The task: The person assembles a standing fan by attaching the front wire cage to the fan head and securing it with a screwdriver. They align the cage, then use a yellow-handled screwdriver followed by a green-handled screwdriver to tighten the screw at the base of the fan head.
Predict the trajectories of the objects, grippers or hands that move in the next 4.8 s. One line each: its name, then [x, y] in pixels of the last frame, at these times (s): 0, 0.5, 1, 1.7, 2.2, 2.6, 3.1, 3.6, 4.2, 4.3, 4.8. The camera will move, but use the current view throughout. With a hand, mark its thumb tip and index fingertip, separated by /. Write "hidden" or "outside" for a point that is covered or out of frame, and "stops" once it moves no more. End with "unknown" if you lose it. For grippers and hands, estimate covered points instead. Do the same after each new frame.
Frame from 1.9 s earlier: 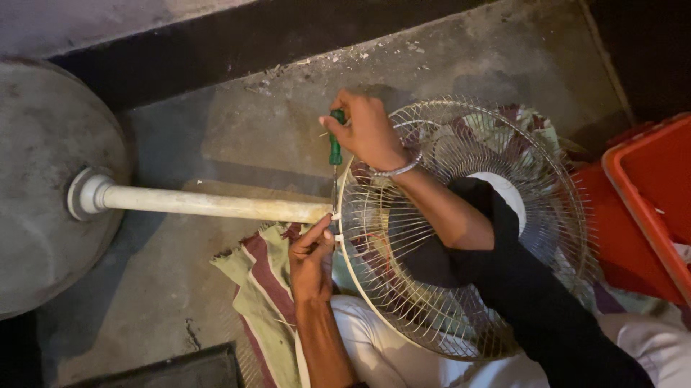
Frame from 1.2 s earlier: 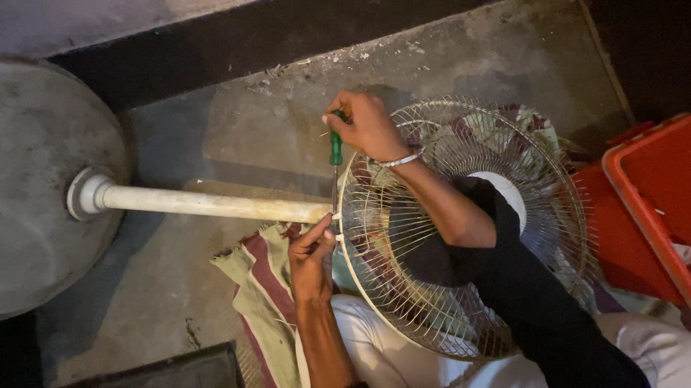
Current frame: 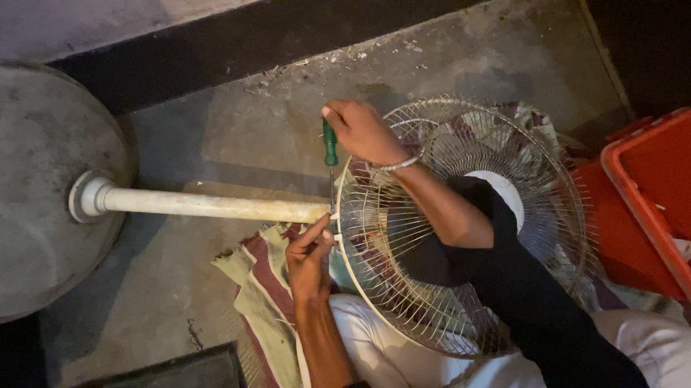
right hand: [320, 112]/[325, 117] [317, 118]/[327, 117] [324, 115]/[321, 112] [318, 119]/[322, 112] [315, 128]/[320, 114] [315, 130]/[319, 113] [316, 135]/[328, 121] [316, 133]/[322, 114] [317, 138]/[325, 114] [317, 133]/[325, 116] [315, 132]/[326, 117]

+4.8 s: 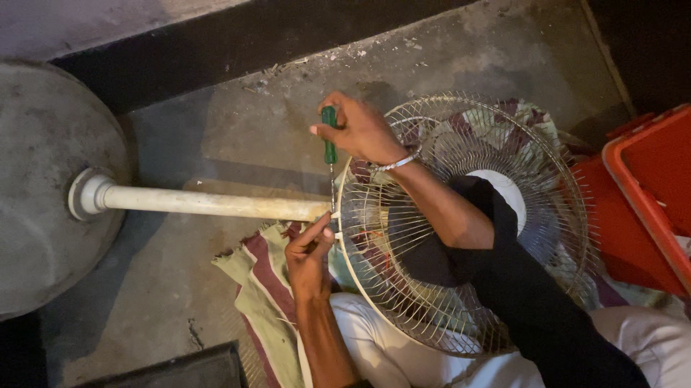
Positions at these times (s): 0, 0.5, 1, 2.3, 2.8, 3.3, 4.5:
left hand: [333, 232]/[324, 215] [335, 234]/[326, 217] [333, 233]/[326, 216] [335, 230]/[327, 214] [330, 240]/[328, 229] stops

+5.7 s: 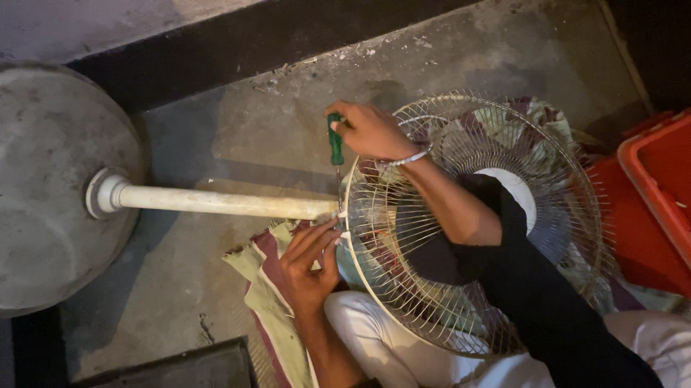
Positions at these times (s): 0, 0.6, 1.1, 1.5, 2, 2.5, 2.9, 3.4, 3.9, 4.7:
left hand: [333, 238]/[336, 227] [332, 239]/[338, 229] [332, 238]/[337, 229] [333, 238]/[337, 228] [332, 238]/[336, 227] [331, 240]/[337, 229] [329, 241]/[336, 231] [327, 241]/[332, 237] [325, 241]/[326, 242] [323, 240]/[324, 241]
right hand: [334, 127]/[331, 117] [325, 129]/[328, 116] [328, 127]/[334, 119] [325, 126]/[336, 110] [323, 120]/[331, 113] [324, 130]/[335, 117] [329, 129]/[332, 117] [328, 132]/[327, 118] [320, 138]/[335, 119] [323, 128]/[326, 119]

